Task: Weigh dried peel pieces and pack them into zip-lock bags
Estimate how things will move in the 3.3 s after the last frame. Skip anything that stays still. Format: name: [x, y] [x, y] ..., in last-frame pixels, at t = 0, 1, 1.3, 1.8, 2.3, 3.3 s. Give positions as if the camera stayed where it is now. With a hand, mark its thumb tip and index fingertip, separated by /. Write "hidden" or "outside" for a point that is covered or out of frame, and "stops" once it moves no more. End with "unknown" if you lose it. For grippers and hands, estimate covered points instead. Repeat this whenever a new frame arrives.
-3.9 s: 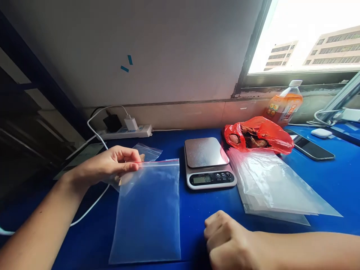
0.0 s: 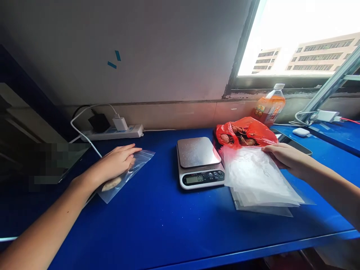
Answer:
zip-lock bag of dried peel: [121, 175] [119, 185] [119, 179] [118, 175] [117, 177] [116, 182]
left hand: [135, 156]/[142, 149] [139, 158]/[141, 161] [142, 155]/[145, 157] [144, 155]/[142, 156] [142, 156]/[143, 160] [140, 157]/[140, 162]
right hand: [259, 146]/[270, 159] [191, 246]/[195, 243] [191, 237]/[195, 237] [171, 256]/[184, 238] [172, 245]/[184, 233] [186, 235]/[190, 235]

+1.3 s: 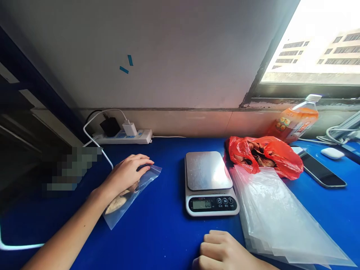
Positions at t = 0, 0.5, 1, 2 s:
left hand: [150, 164]/[153, 165] [152, 167]/[150, 165] [150, 167]/[151, 169] [148, 168]/[148, 172]
right hand: outside outside/[188, 265] outside/[189, 261] outside/[196, 269]

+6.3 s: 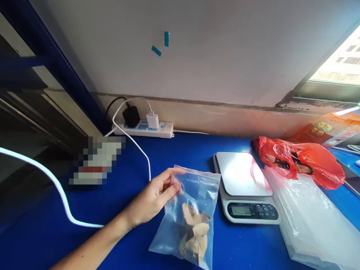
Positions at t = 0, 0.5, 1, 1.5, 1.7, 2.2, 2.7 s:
zip-lock bag of dried peel: [188, 218] [215, 239] [253, 260] outside outside outside outside
left hand: [185, 186]/[186, 177] [214, 199]/[207, 195] [255, 205]/[256, 181] [254, 220]/[265, 216] [263, 234]/[269, 232] [272, 265]/outside [244, 224]/[245, 228]

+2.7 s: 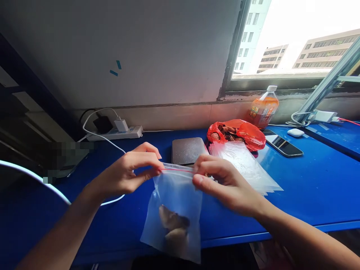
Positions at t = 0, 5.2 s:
empty clear zip-lock bag: [245, 165] [242, 112]
right hand: [189, 179]/[197, 189] [258, 109]/[265, 112]

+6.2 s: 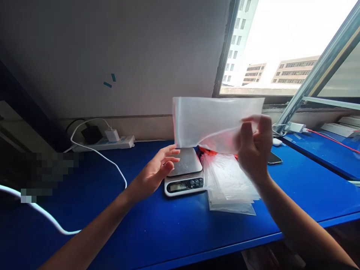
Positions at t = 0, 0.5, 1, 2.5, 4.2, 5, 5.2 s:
empty clear zip-lock bag: [217, 124] [176, 155] [173, 180] [181, 231] hidden [220, 158] [218, 172]
left hand: [174, 160]/[180, 150] [149, 153]/[149, 155] [154, 156]/[153, 162] [161, 185]/[158, 193] unknown
right hand: [246, 122]/[240, 123] [194, 162]/[199, 159] [194, 179]/[191, 174] [195, 186]/[191, 187] [210, 162]/[206, 157] [242, 135]/[248, 144] [231, 145]/[232, 150]

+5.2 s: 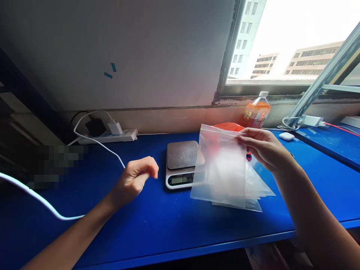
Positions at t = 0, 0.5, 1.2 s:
empty clear zip-lock bag: [220, 165] [197, 211] [183, 222]
left hand: [152, 172]/[152, 181] [174, 174]/[172, 185] [171, 176]/[172, 180]
right hand: [235, 137]/[237, 142] [205, 167]/[199, 170] [194, 174]/[192, 180]

